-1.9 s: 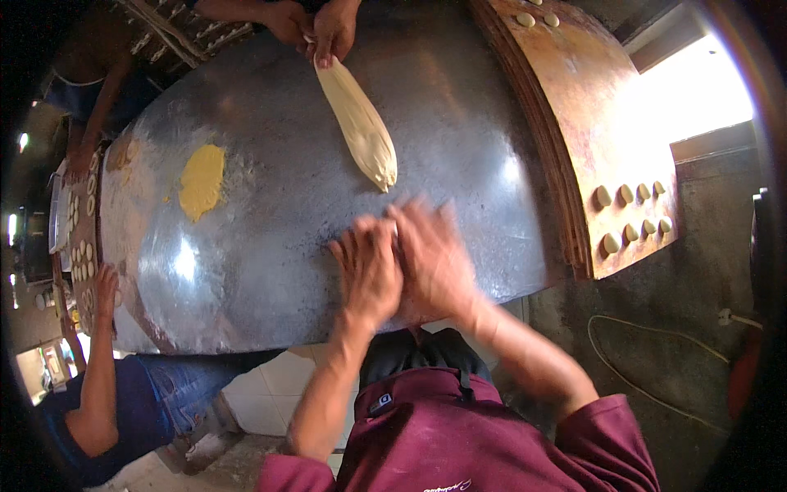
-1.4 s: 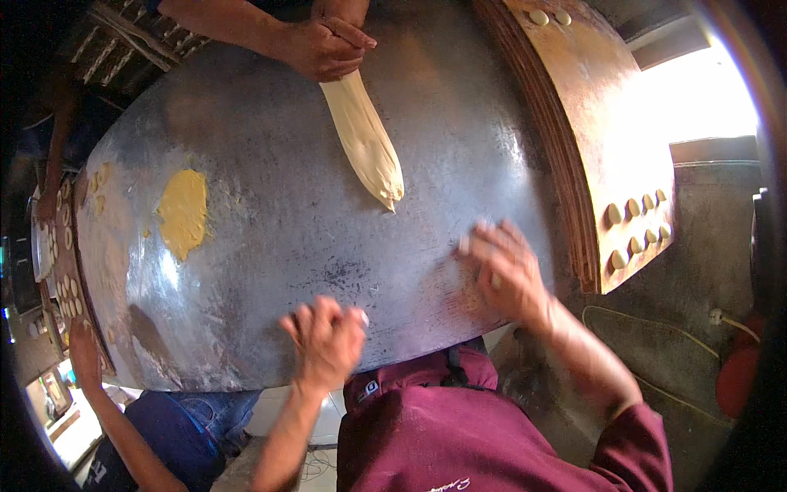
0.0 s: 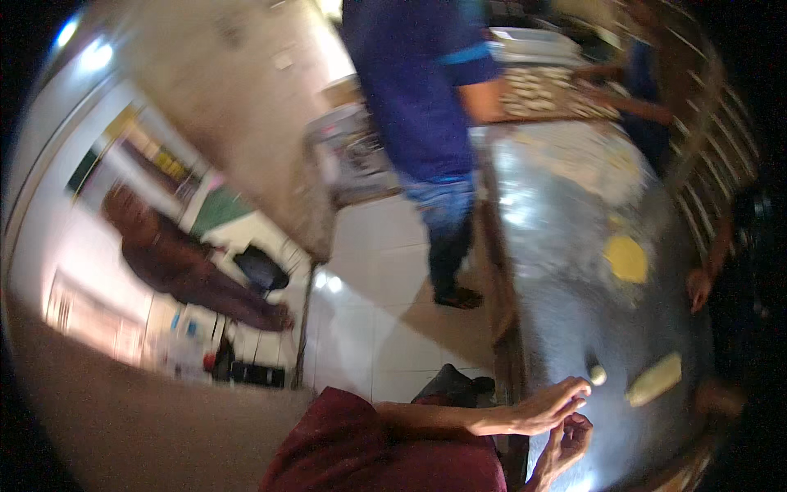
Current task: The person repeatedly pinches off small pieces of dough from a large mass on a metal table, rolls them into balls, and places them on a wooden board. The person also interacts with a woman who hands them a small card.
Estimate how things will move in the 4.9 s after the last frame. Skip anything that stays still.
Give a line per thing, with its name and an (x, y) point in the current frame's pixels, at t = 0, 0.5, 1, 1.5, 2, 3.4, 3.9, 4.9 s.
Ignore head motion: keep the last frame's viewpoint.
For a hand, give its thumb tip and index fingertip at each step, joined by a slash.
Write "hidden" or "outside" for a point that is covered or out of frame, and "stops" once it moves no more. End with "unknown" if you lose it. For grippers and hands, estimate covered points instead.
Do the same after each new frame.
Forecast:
small dough ball: (576, 442) (570, 428) (564, 412) hidden hidden hidden hidden hidden
left hand: (578, 406)/(586, 394) (516, 346)/(527, 320) (564, 360)/(585, 344) (532, 398)/(537, 398) (558, 400)/(564, 404) unknown
right hand: (559, 417)/(563, 418) (606, 408)/(604, 401) (564, 402)/(573, 400) (540, 458)/(565, 445) (569, 425)/(601, 418) unknown

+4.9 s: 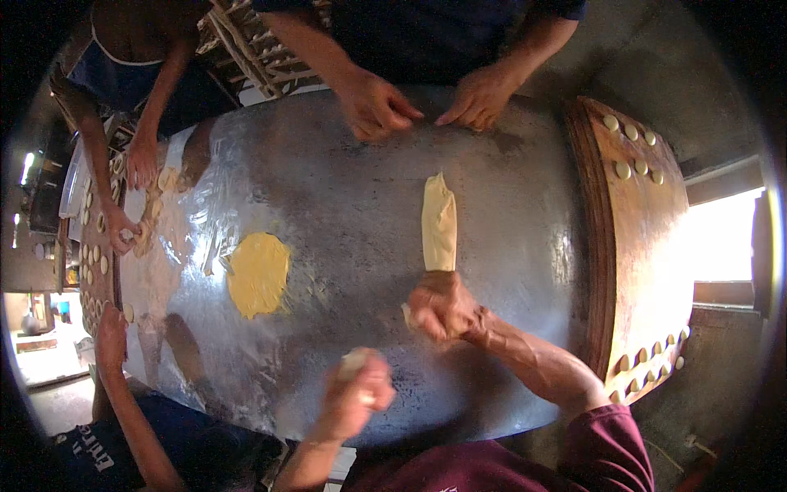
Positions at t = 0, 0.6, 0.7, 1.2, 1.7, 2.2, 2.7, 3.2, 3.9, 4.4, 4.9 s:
large pale dough mass: (439, 228) (456, 275) stops
small dough ball: (354, 363) (466, 369) (423, 419) hidden hidden hidden (396, 363) stops
small dough ball: (409, 315) (486, 384) (494, 409) hidden hidden hidden (504, 353) hidden hidden hidden hidden
left hand: (350, 356)/(373, 360) (465, 367)/(474, 336) (419, 421)/(424, 410) (405, 380)/(411, 368) (418, 404)/(420, 401) (426, 351)/(427, 344) (390, 348)/(388, 331) (473, 363)/(471, 347) (290, 349)/(272, 328) (418, 382)/(417, 370) (423, 406)/(426, 406)
right hand: (408, 326)/(411, 309) (463, 416)/(478, 377) (476, 431)/(480, 406) (478, 367)/(483, 336) (479, 388)/(476, 373) (498, 325)/(504, 306) (495, 360)/(510, 333) (466, 393)/(473, 382) (458, 316)/(459, 299) (497, 380)/(505, 364) (487, 368)/(493, 340)

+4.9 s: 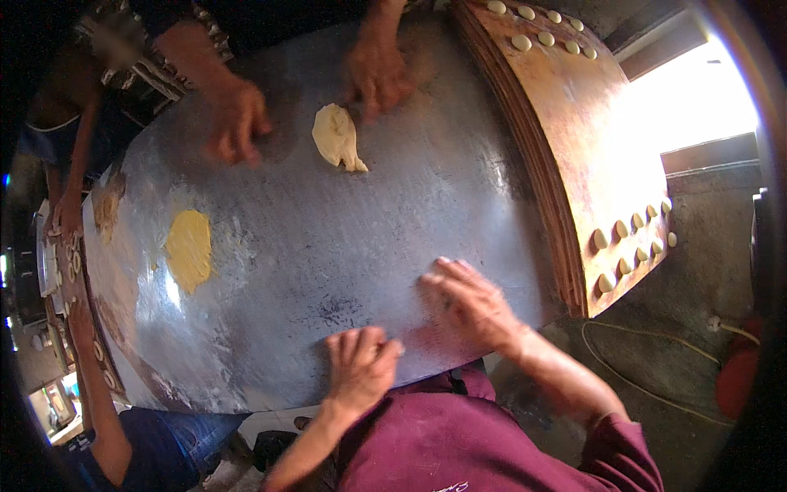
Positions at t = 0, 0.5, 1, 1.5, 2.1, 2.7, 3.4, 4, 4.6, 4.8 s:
small dough ball: (341, 300) (341, 300) (341, 300) (341, 300) hidden hidden (306, 319) (622, 113) stops
small dough ball: hidden (465, 256) hidden hidden hidden hidden (426, 286) (642, 165) stops
left hand: (385, 342)/(387, 341) (348, 304)/(313, 289) (395, 341)/(369, 340) (250, 335)/(222, 330) (383, 351)/(381, 345) (345, 292)/(347, 285) (315, 306)/(304, 296) (574, 134)/(554, 107) (475, 350)/(474, 362) (476, 381)/(471, 379)
right hand: (442, 284)/(433, 247) (477, 275)/(483, 268) (421, 365)/(416, 349) (355, 211)/(346, 194) (432, 329)/(421, 298) (407, 276)/(399, 230) (414, 290)/(424, 241) (643, 169)/(651, 183) (465, 149)/(467, 144) (459, 132)/(462, 127)

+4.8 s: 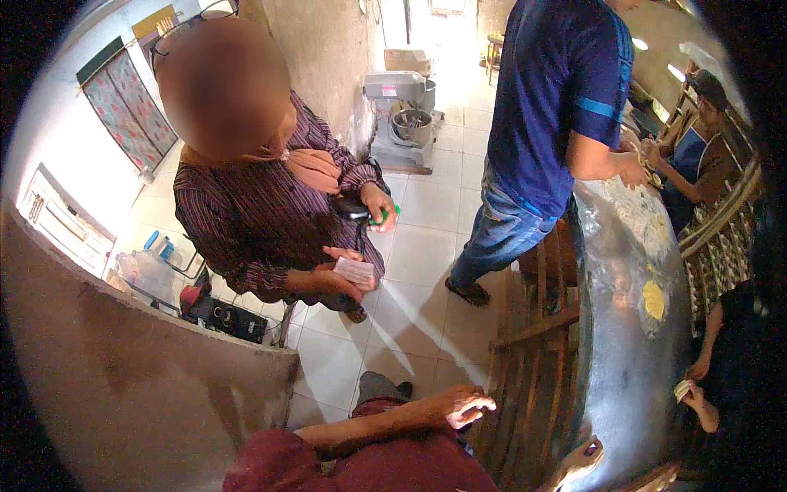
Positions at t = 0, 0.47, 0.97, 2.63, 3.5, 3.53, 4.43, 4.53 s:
left hand: (484, 415)/(483, 412) (473, 420)/(472, 413) (483, 467)/(475, 458) outside outside outside outside outside
right hand: (596, 438)/(596, 441) (586, 439)/(586, 443) (580, 428)/(580, 432) (576, 426)/(575, 430) stops

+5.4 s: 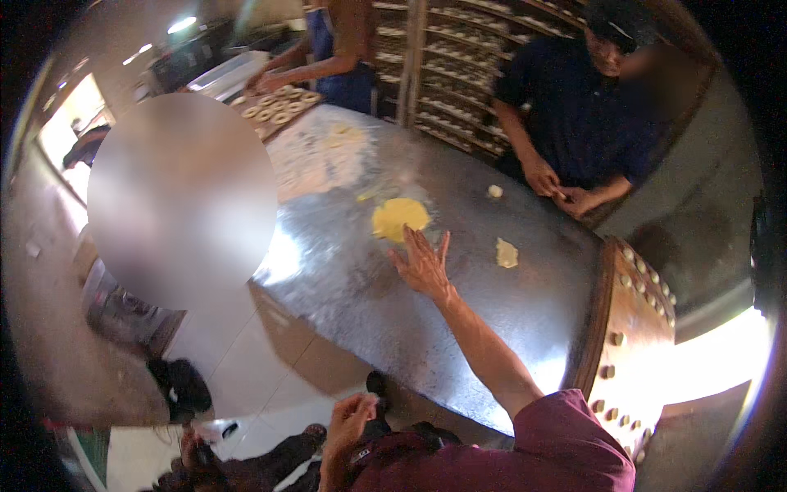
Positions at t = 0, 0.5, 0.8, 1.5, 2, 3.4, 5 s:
large pale dough mass: (507, 253) (474, 270) (409, 371) hidden hidden hidden hidden
left hand: (375, 394)/(372, 415) (406, 329)/(408, 324) (393, 350)/(417, 349) (406, 335)/(411, 338) (442, 297)/(429, 310) (460, 329)/(464, 317) (454, 377)/(459, 376)
right hand: (407, 251)/(424, 225) (472, 259)/(477, 248) (410, 383)/(402, 366) (417, 366)/(407, 347) (502, 310)/(499, 316) (510, 340)/(512, 339) (520, 374)/(525, 367)

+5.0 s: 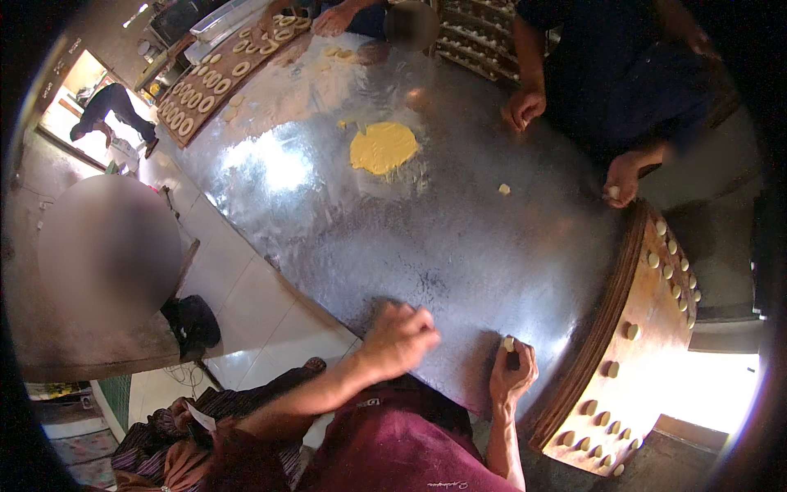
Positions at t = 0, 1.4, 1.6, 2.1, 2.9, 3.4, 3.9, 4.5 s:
small dough piece: (509, 343) (525, 306) (529, 308) (522, 315) (512, 334) (439, 316) hidden hidden
left hand: (425, 343)/(430, 343) (448, 276)/(434, 275) (501, 311)/(499, 306) (470, 292)/(465, 289) (459, 327)/(452, 273) (444, 301)/(448, 286) (438, 341)/(450, 320) (478, 301)/(480, 298)
right hand: (504, 347)/(511, 340) (526, 300)/(529, 309) (526, 304)/(531, 309) (520, 317)/(526, 316) (509, 333)/(513, 329) (430, 317)/(440, 309) (524, 289)/(528, 288) (512, 276)/(516, 275)

